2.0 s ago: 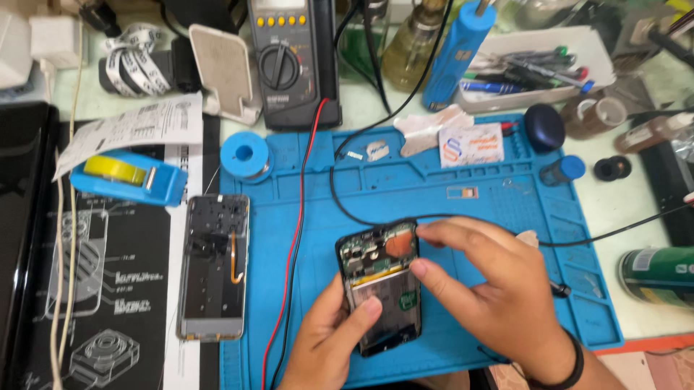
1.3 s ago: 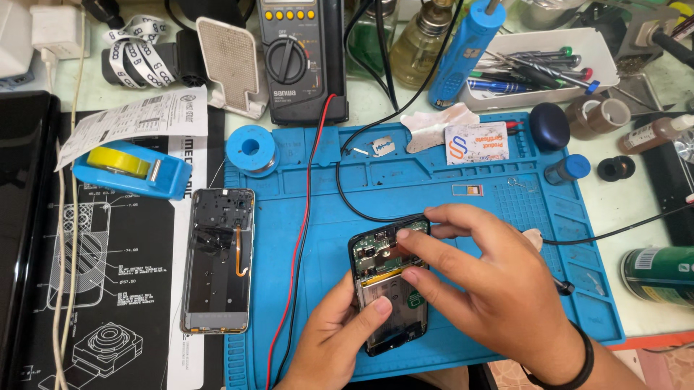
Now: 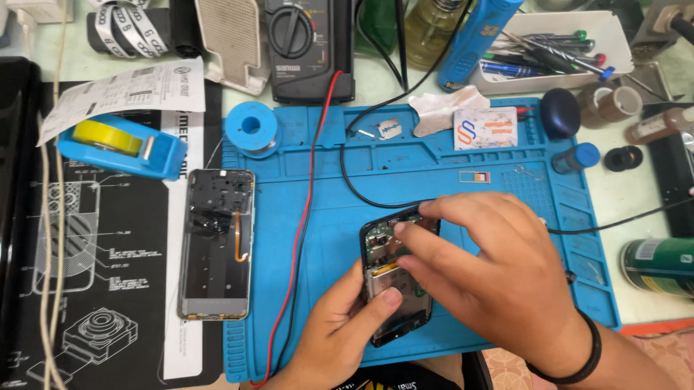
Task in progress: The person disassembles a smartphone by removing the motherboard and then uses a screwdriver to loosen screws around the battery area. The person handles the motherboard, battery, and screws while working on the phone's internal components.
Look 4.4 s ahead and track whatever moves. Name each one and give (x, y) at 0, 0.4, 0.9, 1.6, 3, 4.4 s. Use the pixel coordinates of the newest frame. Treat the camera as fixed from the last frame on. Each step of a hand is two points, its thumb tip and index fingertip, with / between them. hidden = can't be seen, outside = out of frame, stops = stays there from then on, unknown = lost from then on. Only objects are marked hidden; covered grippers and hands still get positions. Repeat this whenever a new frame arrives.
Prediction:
opened smartphone body with battery: (399, 277) (355, 288) (332, 282) (316, 267) (379, 283) (382, 285)
green motherboard with copper shield: (389, 241) (328, 247) (303, 246) (309, 226) (383, 241) (387, 245)
left hand: (390, 299)/(392, 249) (359, 301)/(353, 247) (336, 295)/(336, 243) (315, 274)/(311, 230) (371, 293)/(376, 255) (374, 296)/(381, 257)
right hand: (404, 260)/(403, 230) (387, 253)/(381, 234) (369, 248)/(357, 228) (367, 251)/(362, 217) (425, 264)/(434, 251) (413, 295)/(420, 261)

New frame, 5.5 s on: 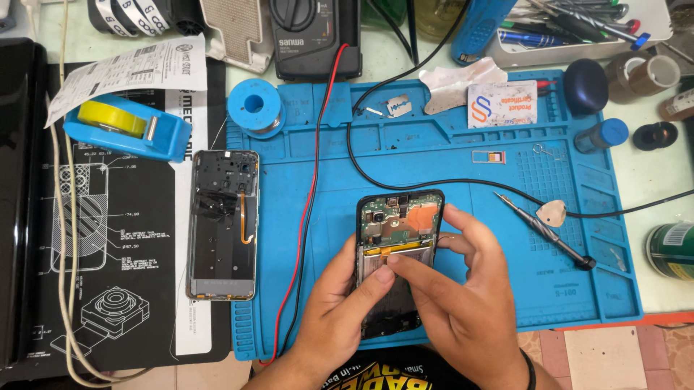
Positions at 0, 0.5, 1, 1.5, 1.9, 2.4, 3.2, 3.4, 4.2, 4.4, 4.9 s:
opened smartphone body with battery: (395, 263) (402, 267) (407, 269) (405, 270) (411, 267) (412, 265) (408, 263) (404, 262) (386, 265) (384, 265) (374, 267)
green motherboard with copper shield: (399, 220) (409, 225) (407, 226) (407, 225) (413, 226) (413, 225) (411, 219) (405, 219) (388, 221) (386, 221) (376, 223)
left hand: (385, 272)/(393, 231) (390, 275)/(400, 234) (399, 277)/(406, 231) (405, 280)/(407, 230) (406, 276)/(408, 231) (405, 272)/(411, 233) (400, 268)/(410, 234) (396, 267)/(403, 228) (373, 269)/(378, 226) (371, 267)/(378, 228) (362, 274)/(364, 230)
right hand: (413, 278)/(397, 256) (447, 258)/(453, 221) (418, 250)/(421, 217) (418, 247)/(421, 215) (418, 247)/(429, 218) (418, 244)/(432, 218) (417, 259)/(415, 206) (420, 265)/(414, 208) (452, 239)/(447, 208) (451, 242)/(447, 210) (437, 232)/(434, 203)

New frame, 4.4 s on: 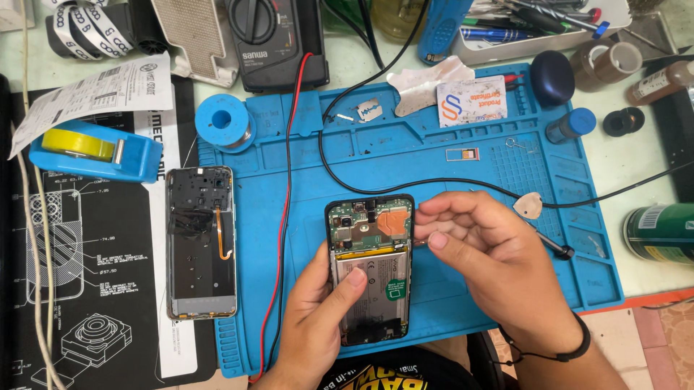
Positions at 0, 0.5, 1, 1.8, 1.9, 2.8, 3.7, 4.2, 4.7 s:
opened smartphone body with battery: (371, 269) (362, 271) (338, 271) (342, 263) (342, 263) (347, 263) (365, 251) (379, 263) (369, 272)
green motherboard with copper shield: (370, 224) (361, 227) (332, 228) (335, 223) (336, 224) (343, 232) (364, 241) (376, 230) (364, 224)
black-handled scissors: hidden hidden hidden (506, 28) (506, 28) (523, 9) outside stops
left hand: (358, 272)/(363, 231) (349, 279)/(350, 235) (332, 274)/(328, 231) (333, 266)/(329, 224) (334, 266)/(330, 224) (344, 265)/(338, 228) (376, 252)/(365, 217) (373, 266)/(368, 222) (361, 273)/(360, 230)
right hand: (435, 240)/(429, 208) (419, 232)/(415, 203) (386, 227)/(391, 204) (540, 25)/(526, 14) (540, 26)/(527, 18) (534, 9)/outside (501, 55)/(506, 52) (495, 48)/(499, 38) (519, 131)/(528, 119)

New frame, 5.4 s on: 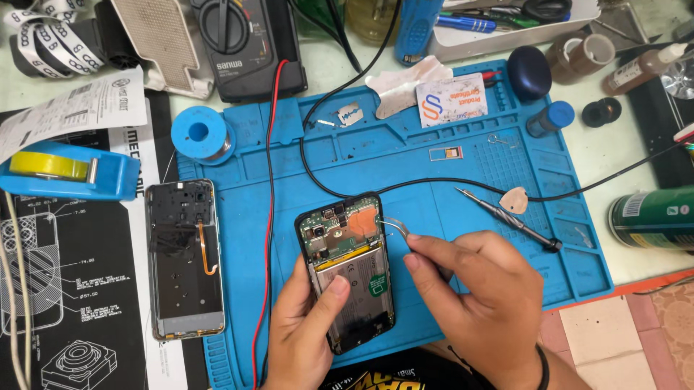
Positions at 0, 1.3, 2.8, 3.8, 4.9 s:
opened smartphone body with battery: (348, 272) (347, 277) (356, 276) (369, 273) (326, 265)
green motherboard with copper shield: (340, 227) (342, 236) (351, 232) (380, 226) (424, 296)
curved tweezers: (410, 236) (407, 251) hidden hidden (457, 237)
left hand: (340, 280)/(337, 238) (345, 295)/(341, 252) (349, 281)/(347, 236) (359, 282)/(361, 238) (320, 278)/(302, 234)
right hand: (411, 256)/(418, 234) (406, 278)/(404, 233) (391, 231)/(388, 195) (431, 228)/(440, 212) (460, 326)/(461, 308)

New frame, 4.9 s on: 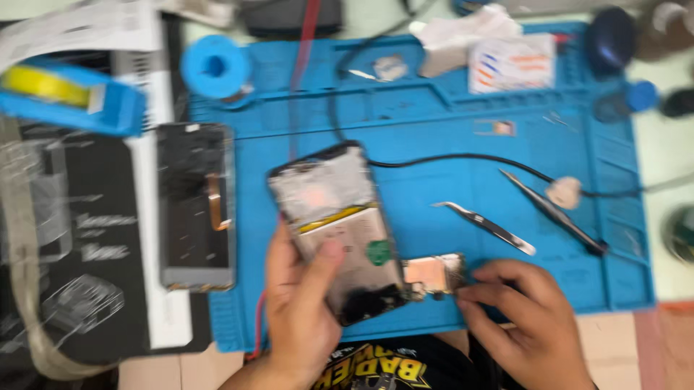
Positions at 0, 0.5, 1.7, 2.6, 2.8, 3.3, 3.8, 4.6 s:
opened smartphone body with battery: (338, 232) (199, 213) (191, 199) (169, 209) stops
green motherboard with copper shield: (433, 275) (447, 262) (443, 267) (454, 261) (457, 257) (462, 255) (462, 256) (395, 259)
left hand: (331, 245)/(316, 197) (188, 209)/(156, 154) (234, 230)/(121, 166) outside/(392, 302) outside/(426, 310) outside/(450, 341) outside/(423, 369) (380, 303)/(341, 227)
right hand: (466, 310)/(470, 292) (469, 284)/(479, 267) (466, 293)/(475, 273) (475, 280)/(484, 263) (479, 276)/(488, 259) (479, 270)/(492, 256) (476, 271)/(493, 236) (407, 295)/(425, 237)

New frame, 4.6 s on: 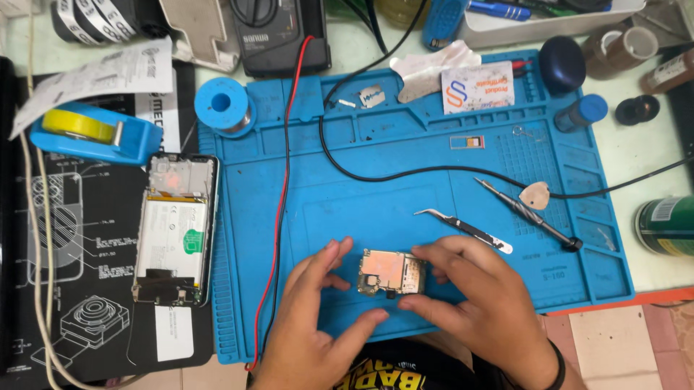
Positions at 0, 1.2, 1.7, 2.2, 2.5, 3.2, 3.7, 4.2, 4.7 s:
green motherboard with copper shield: (390, 273) (396, 297) (391, 294) (386, 267) (391, 272) (398, 273) (410, 275) (409, 276) (404, 269)
left hand: (379, 318)/(337, 243) (376, 335)/(340, 264) (378, 340)/(352, 271) (378, 303)/(350, 247) (385, 309)/(365, 255) (394, 305)/(383, 258) (403, 308)/(399, 265) (397, 301)/(386, 256) (390, 292)/(388, 267)
right hand: (405, 308)/(417, 250) (420, 331)/(423, 266) (432, 285)/(420, 290) (416, 288)/(409, 274) (417, 288)/(420, 270) (417, 275)/(424, 258) (421, 276)/(423, 258) (428, 274)/(429, 255) (426, 260)/(430, 252)

